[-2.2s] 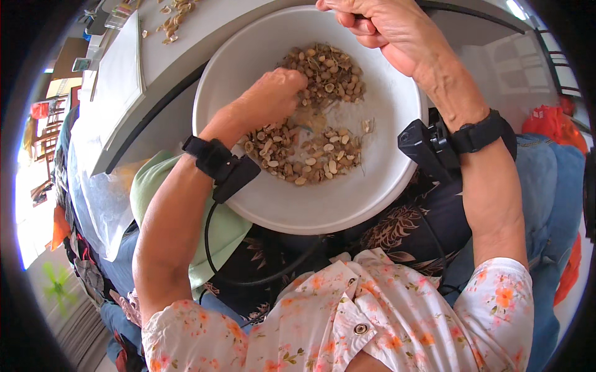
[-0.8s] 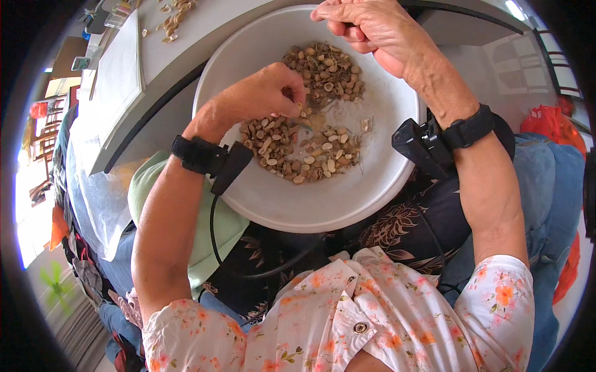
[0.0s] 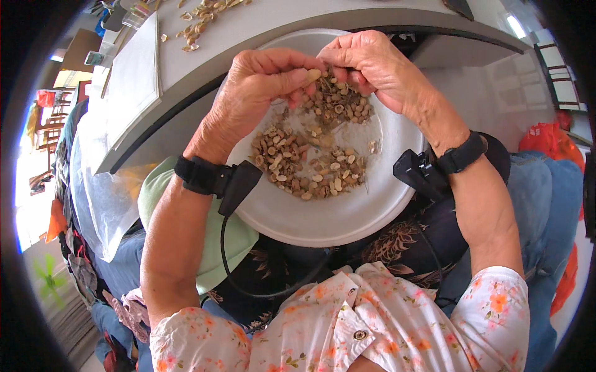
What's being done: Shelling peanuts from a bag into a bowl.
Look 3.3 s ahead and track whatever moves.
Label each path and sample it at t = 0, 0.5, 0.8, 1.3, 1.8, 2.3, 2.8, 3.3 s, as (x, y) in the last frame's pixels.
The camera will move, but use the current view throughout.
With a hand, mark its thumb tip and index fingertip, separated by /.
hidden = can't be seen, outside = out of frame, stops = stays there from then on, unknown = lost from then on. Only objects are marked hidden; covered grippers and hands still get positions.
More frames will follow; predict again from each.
tan peanut pod: (316, 73) (303, 63) (309, 55) (306, 56) (305, 59) (308, 68) (305, 63) hidden
left hand: (310, 73)/(317, 73) (293, 53)/(306, 57) (301, 58)/(312, 51) (302, 56)/(311, 60) (302, 60)/(309, 59) (304, 66)/(310, 71) (300, 58)/(305, 69) (303, 59)/(310, 71)
right hand: (322, 54)/(327, 67) (309, 62)/(319, 79) (317, 44)/(318, 71) (311, 48)/(310, 77) (311, 61)/(317, 86) (305, 73)/(316, 94) (307, 64)/(319, 86) (305, 71)/(318, 91)

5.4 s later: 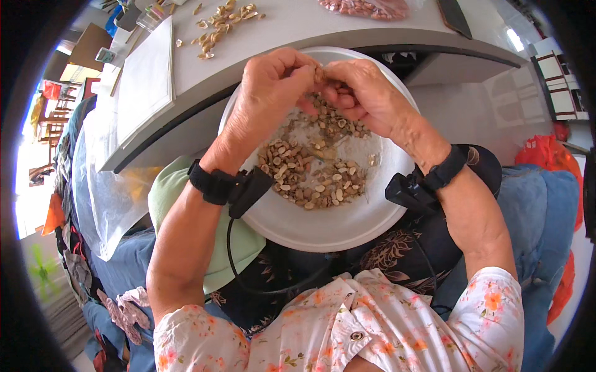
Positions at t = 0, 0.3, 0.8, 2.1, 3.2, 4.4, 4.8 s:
tan peanut pod: (319, 74) (318, 81) (316, 89) hidden hidden hidden hidden
handful of red peanut kernels: (343, 90) (335, 98) (337, 109) (369, 75) (363, 81) hidden hidden
left hand: (311, 69)/(320, 74) (315, 87)/(321, 81) (309, 93)/(309, 85) (301, 150)/(305, 151) (311, 113)/(303, 121) (312, 73)/(322, 84) (308, 68)/(318, 77)
right hand: (330, 67)/(323, 92) (325, 74)/(319, 90) (318, 92)/(314, 102) (368, 64)/(357, 76) (360, 72)/(351, 82) (326, 77)/(319, 76) (323, 82)/(326, 80)

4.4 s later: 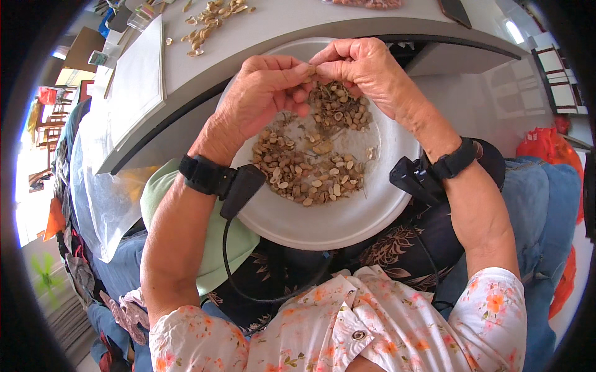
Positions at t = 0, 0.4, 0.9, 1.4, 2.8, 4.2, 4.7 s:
small brown peanut pod: (313, 72) (311, 70) (309, 65) (309, 68) (307, 68) hidden (313, 87)
left hand: (305, 65)/(316, 76) (300, 60)/(312, 69) (302, 62)/(310, 61) (304, 66)/(311, 67) (297, 66)/(305, 73) (302, 87)/(311, 77) (299, 90)/(309, 83)
right hand: (320, 68)/(313, 68) (317, 74)/(320, 72) (317, 63)/(318, 74) (315, 70)/(316, 83) (318, 63)/(321, 84) (324, 73)/(307, 80) (318, 88)/(310, 97)

